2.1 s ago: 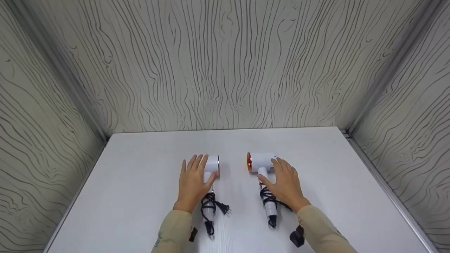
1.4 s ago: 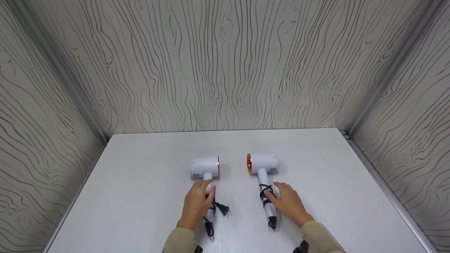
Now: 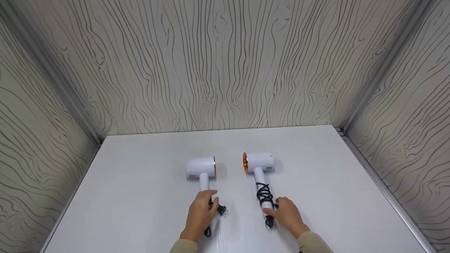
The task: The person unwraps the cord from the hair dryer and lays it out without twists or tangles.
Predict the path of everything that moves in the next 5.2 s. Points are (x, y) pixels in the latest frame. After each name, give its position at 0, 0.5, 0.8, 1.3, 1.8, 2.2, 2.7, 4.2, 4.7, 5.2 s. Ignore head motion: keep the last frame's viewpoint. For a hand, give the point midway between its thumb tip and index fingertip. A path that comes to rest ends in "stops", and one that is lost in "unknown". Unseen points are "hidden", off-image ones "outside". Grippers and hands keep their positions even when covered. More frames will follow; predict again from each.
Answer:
white hair dryer with black cord: (259, 173) (259, 173) (259, 173) (259, 172) (260, 172) (259, 171) (261, 171) (256, 176) (252, 180) (246, 182)
left hand: (223, 201) (223, 200) (225, 199) (227, 198) (228, 197) (227, 196) (228, 197) (232, 184) (233, 180) (231, 179)
right hand: (275, 212) (272, 216) (273, 214) (276, 211) (273, 210) (273, 209) (274, 208) (277, 219) (275, 224) (273, 225)

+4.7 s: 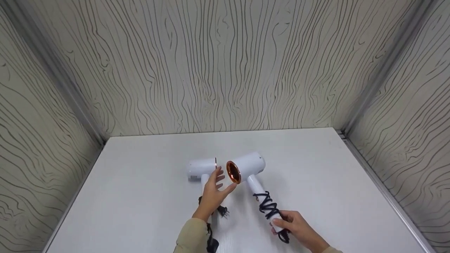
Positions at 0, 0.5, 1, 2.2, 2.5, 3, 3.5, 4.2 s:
white hair dryer with black cord: (253, 181) (247, 183) (243, 187) (241, 189) (240, 187) (239, 186) (239, 188) (236, 184)
left hand: (234, 181) (232, 180) (230, 181) (229, 188) (228, 187) (226, 186) stops
right hand: (275, 225) (273, 226) (273, 227) (276, 223) (278, 219) (288, 216) stops

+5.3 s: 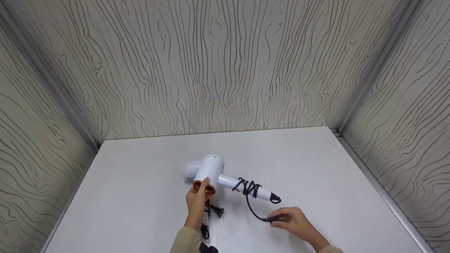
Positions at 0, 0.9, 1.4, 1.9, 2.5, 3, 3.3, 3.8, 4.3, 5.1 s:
white hair dryer with black cord: (224, 181) (225, 183) (226, 188) (229, 193) (232, 194) (231, 191) (229, 188) (226, 183) (221, 178) (213, 171)
left hand: (211, 187) (211, 186) (212, 187) (217, 190) (218, 190) (217, 190) (215, 189) (211, 186) (206, 184) (196, 180)
right hand: (275, 227) (292, 208) (301, 191) (306, 185) (307, 183) (307, 186) (305, 189) (302, 196) (295, 208) (294, 220)

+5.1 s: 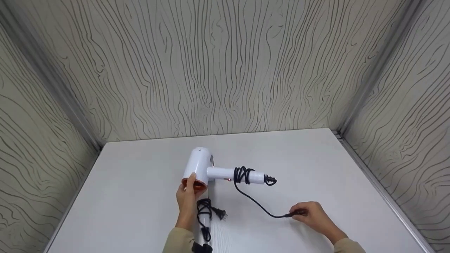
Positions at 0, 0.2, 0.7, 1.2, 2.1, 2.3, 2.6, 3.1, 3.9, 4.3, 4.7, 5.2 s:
right hand: (296, 222) (297, 222) (296, 228) (296, 223) (294, 227) (294, 227) (292, 226) (287, 220) (273, 206) (265, 205) (259, 207) (258, 207)

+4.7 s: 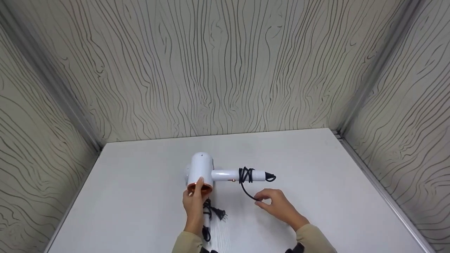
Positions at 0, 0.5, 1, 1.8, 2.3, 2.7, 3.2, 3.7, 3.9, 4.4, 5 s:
white hair dryer with black cord: (219, 175) (219, 177) (219, 178) (220, 185) (218, 183) (213, 177) (213, 175) (213, 177) (212, 175) (214, 177) (218, 177)
right hand: (259, 207) (258, 208) (262, 207) (274, 200) (280, 199) (279, 207) (277, 221) (277, 224) (279, 222) (286, 217) (286, 217)

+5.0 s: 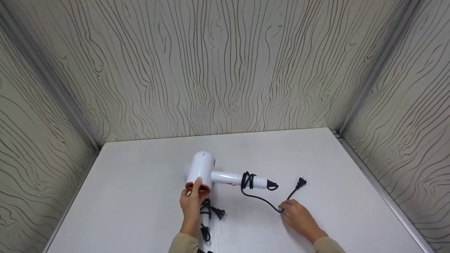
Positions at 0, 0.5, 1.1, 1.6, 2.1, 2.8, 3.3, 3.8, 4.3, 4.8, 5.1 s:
white hair dryer with black cord: (218, 177) (219, 178) (220, 178) (221, 178) (221, 179) (220, 181) (221, 185) (222, 186) (219, 182) (216, 177) (216, 176)
right hand: (286, 216) (279, 214) (263, 206) (257, 206) (256, 208) (262, 208) (269, 199) (274, 197) (277, 201) (274, 210) (270, 215)

